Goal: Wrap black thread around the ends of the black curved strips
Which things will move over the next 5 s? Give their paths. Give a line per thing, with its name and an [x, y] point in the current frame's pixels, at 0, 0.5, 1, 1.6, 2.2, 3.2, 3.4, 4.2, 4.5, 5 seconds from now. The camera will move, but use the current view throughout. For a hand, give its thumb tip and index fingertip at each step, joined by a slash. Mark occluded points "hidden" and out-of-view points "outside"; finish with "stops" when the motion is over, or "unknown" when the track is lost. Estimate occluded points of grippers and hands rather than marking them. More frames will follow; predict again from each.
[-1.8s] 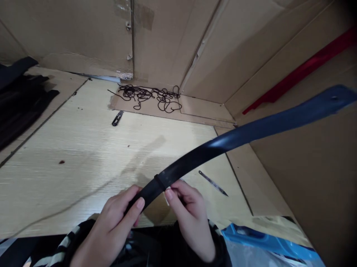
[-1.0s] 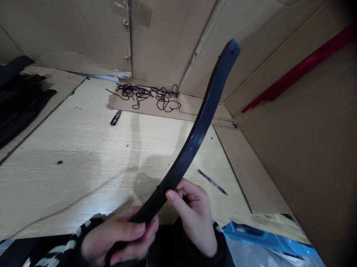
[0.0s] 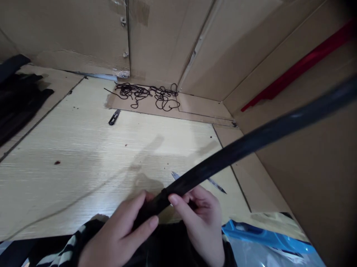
black curved strip with thread wrapping: [187, 182] [186, 193] [183, 179] [184, 189] [181, 182] [176, 183] [176, 178] [167, 173] [172, 188] [179, 182]
left hand: [156, 214]/[156, 201] [151, 202]/[154, 227] [154, 201]/[153, 240] [152, 209]/[155, 242] [159, 202]/[156, 220] [149, 198]/[151, 242] [160, 201]/[159, 213] [156, 200]/[159, 216] [151, 202]/[148, 245] [152, 196]/[159, 225]
right hand: [167, 193]/[185, 215] [167, 217]/[164, 181] [172, 194]/[171, 202] [170, 217]/[160, 198] [161, 200]/[161, 195] [162, 203]/[164, 210] [162, 191]/[175, 207] [159, 193]/[167, 209] [162, 211]/[153, 200] [159, 208]/[152, 195]

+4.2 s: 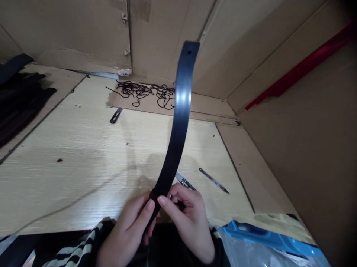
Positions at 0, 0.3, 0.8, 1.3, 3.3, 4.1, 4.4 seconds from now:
black curved strip with thread wrapping: [168, 172] [172, 187] [179, 181] [174, 178] [175, 184] [187, 193] [179, 183]
left hand: [156, 199]/[159, 215] [151, 201]/[147, 244] [152, 195]/[159, 223] unknown
right hand: [159, 192]/[167, 208] [161, 210]/[153, 199] [159, 207]/[152, 194] [159, 196]/[167, 198] [169, 205]/[158, 196] [170, 218]/[166, 201] [163, 197]/[163, 192]

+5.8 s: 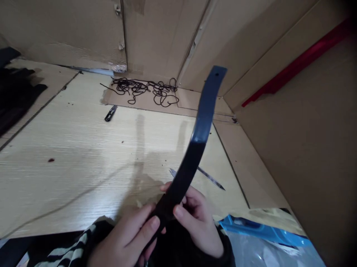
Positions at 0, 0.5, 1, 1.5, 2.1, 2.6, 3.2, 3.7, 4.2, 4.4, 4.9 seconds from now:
black curved strip with thread wrapping: [177, 190] [184, 193] [182, 202] [175, 191] [184, 202] [170, 184] [178, 187] [185, 204] [181, 207] [182, 208] [179, 203]
left hand: [159, 214]/[163, 232] [156, 209]/[156, 229] [150, 207]/[162, 240] [152, 215]/[153, 244] [154, 208]/[158, 238] [160, 222]/[159, 226] [160, 222]/[155, 209] [139, 220]/[147, 201] [134, 231]/[135, 212] [123, 219]/[133, 205] [113, 207]/[123, 201]
right hand: [171, 205]/[162, 192] [161, 198]/[171, 202] [165, 218]/[163, 204] [168, 213]/[156, 194] [175, 223]/[166, 199] [165, 193]/[159, 183] [177, 182]/[177, 184] [186, 203]/[181, 196] [181, 190]/[176, 186] [190, 200]/[181, 195] [192, 197]/[184, 195]

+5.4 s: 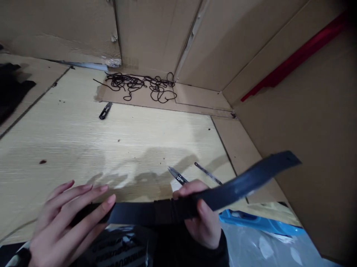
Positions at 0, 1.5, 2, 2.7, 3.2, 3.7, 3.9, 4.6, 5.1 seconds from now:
black curved strip with thread wrapping: [178, 210] [176, 209] [176, 213] [179, 208] [180, 213] [177, 217] stops
right hand: [199, 196]/[185, 189] [198, 199]/[185, 194] [210, 211]/[185, 202] [223, 196]/[192, 199] [224, 207]/[193, 205] [220, 213]/[192, 210] [218, 212]/[190, 210] [211, 213]/[188, 209] [215, 215]/[187, 208]

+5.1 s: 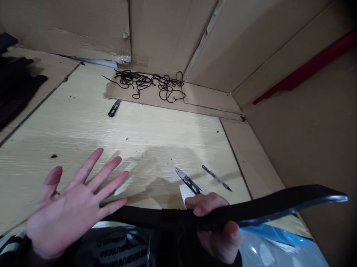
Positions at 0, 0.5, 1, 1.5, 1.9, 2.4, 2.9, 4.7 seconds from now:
black curved strip with thread wrapping: [189, 220] [189, 223] [193, 218] [186, 208] [185, 214] [183, 205] [176, 224] [173, 220]
left hand: [57, 169]/[99, 150] [86, 172]/[116, 152] [82, 229]/[109, 179] [128, 228]/[130, 207] [125, 233]/[133, 210] [117, 233]/[126, 206] [90, 229]/[101, 205] unknown
right hand: [231, 225]/[199, 213] [233, 229]/[201, 215] [253, 219]/[211, 211] [203, 189]/[197, 187] [204, 187]/[199, 188] [216, 189]/[207, 192] [208, 205]/[197, 194] [209, 196]/[200, 194]

